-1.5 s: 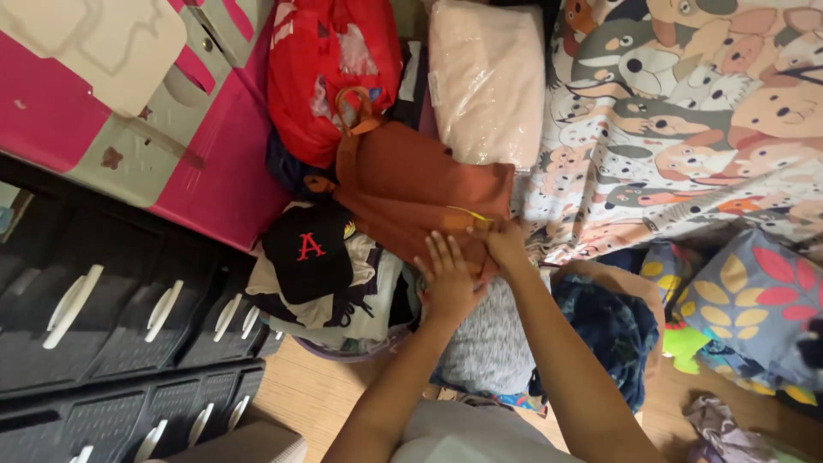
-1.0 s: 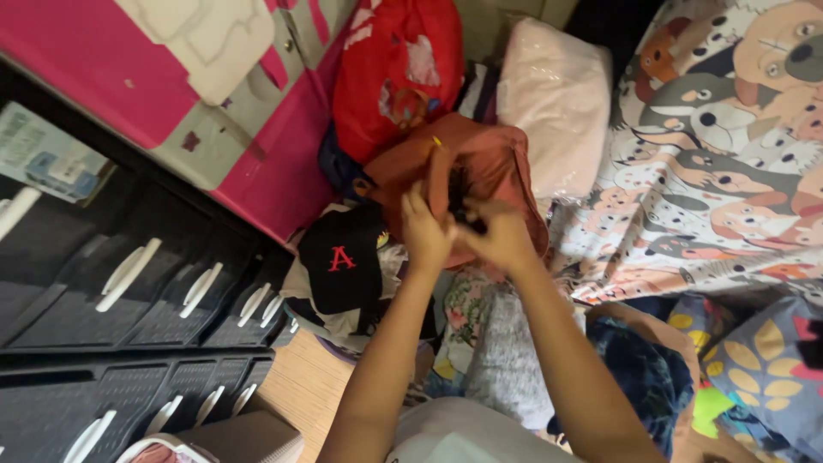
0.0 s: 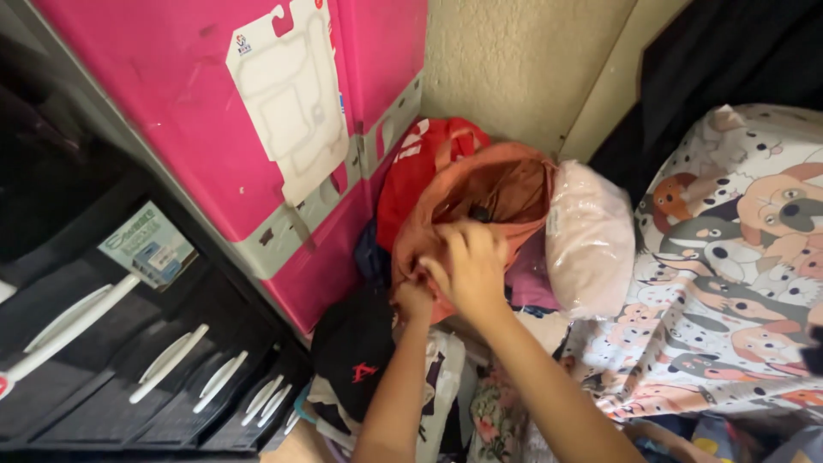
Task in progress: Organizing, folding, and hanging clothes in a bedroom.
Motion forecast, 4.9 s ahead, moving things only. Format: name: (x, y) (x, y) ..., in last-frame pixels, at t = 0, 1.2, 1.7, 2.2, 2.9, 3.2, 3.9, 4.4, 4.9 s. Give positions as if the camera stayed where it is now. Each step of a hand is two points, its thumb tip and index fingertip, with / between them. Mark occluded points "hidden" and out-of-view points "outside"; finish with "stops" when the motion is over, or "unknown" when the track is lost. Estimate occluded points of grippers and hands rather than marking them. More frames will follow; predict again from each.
rust-orange fabric bag: (473, 219) (425, 28) (429, 80) (468, 84) (468, 84) (468, 84) (468, 84) (468, 84) hidden
pale pink plastic-wrapped package: (589, 240) (589, 240) (589, 240) (632, 233) (608, 198) (582, 184) (594, 192) (594, 192) hidden
left hand: (424, 273)/(428, 279) (439, 163)/(383, 140) (424, 190)/(387, 180) (582, 274)/(578, 255) (550, 219)/(523, 188) (559, 251)/(571, 210) (582, 258)/(603, 228) (674, 456)/(738, 450) outside
right hand: (424, 260)/(439, 232) (389, 64)/(397, 66) (408, 163)/(424, 124) (583, 235)/(583, 215) (562, 271)/(613, 236) (549, 256)/(576, 218) (583, 279)/(617, 245) outside outside

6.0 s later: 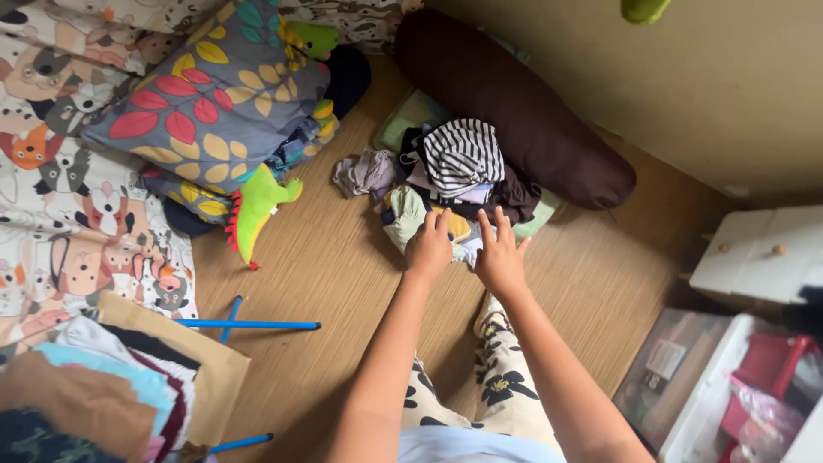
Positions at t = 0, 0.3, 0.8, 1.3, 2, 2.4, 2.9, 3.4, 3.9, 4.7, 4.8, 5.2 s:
black-and-white striped garment: (462, 154) (462, 154) (427, 166) (443, 180) (419, 342) outside outside outside outside outside outside outside
left hand: (446, 237)/(447, 211) (456, 197)/(458, 178) (445, 193)/(448, 167) (465, 176)/(459, 172) (470, 372)/(414, 389) outside outside outside outside outside outside outside
right hand: (482, 254)/(483, 211) (474, 219)/(477, 180) (467, 201)/(463, 170) (473, 206)/(473, 183) (388, 316)/(399, 299) outside outside outside outside outside outside outside/(58, 442)

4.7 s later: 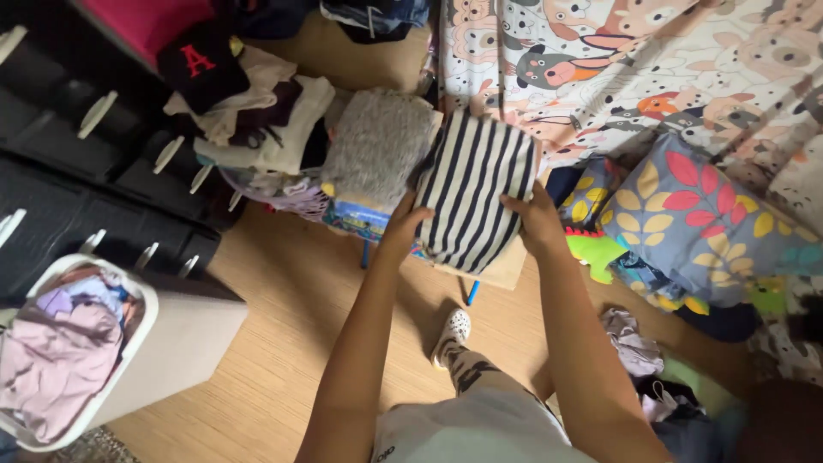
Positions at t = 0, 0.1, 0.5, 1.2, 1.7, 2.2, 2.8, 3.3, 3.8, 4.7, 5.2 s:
black-and-white striped garment: (476, 190) (481, 147) (473, 135) (481, 125) stops
light green garment: (597, 393) (597, 393) (597, 393) (597, 393) (597, 393) (597, 393) (597, 393) (592, 383) (639, 420) (451, 200) (433, 96)
navy blue garment: (596, 403) (596, 403) (596, 403) (596, 403) (596, 403) (596, 403) (596, 403) (590, 402) (642, 446) (528, 184) (484, 114)
left hand: (429, 211)/(423, 187) (435, 180)/(434, 156) (429, 190)/(417, 197) (459, 226)/(470, 187) (535, 298)/(573, 283) (562, 403)/(602, 395) (544, 399)/(542, 386) (558, 385)/(550, 378) (606, 410)/(589, 405) (467, 187)/(455, 149) (433, 89)/(423, 71)
right hand: (503, 199)/(513, 173) (508, 170)/(522, 146) (457, 197)/(483, 158) (460, 223)/(489, 184) (533, 311)/(573, 297) (578, 445)/(626, 453) (569, 422)/(599, 436) (553, 391)/(568, 408) (597, 425)/(631, 435) (539, 178)/(525, 170) (511, 118)/(515, 120)

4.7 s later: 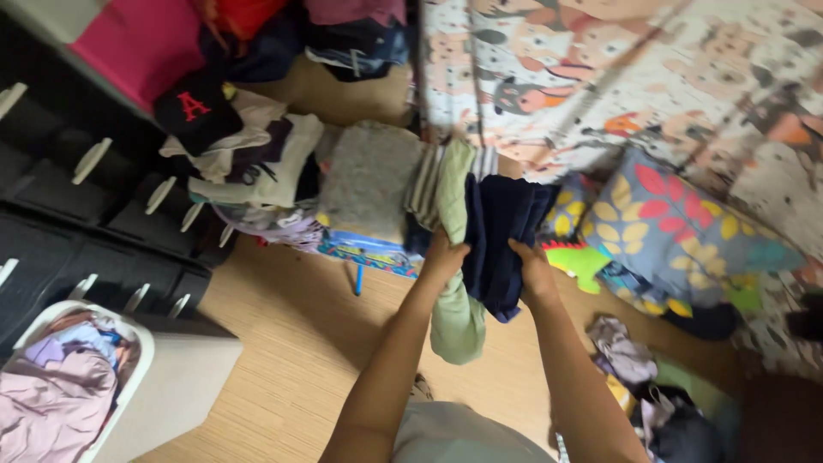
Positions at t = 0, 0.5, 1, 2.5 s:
light green garment: (454, 257) (436, 181) (443, 188) (120, 153)
navy blue garment: (504, 242) (474, 183) (483, 182) hidden
left hand: (465, 245)/(453, 218) (433, 170)/(425, 157) (442, 172)/(446, 157) (97, 168)/(71, 170)
right hand: (509, 239)/(501, 232) (494, 183)/(498, 182) (452, 157)/(452, 163) (148, 144)/(170, 152)

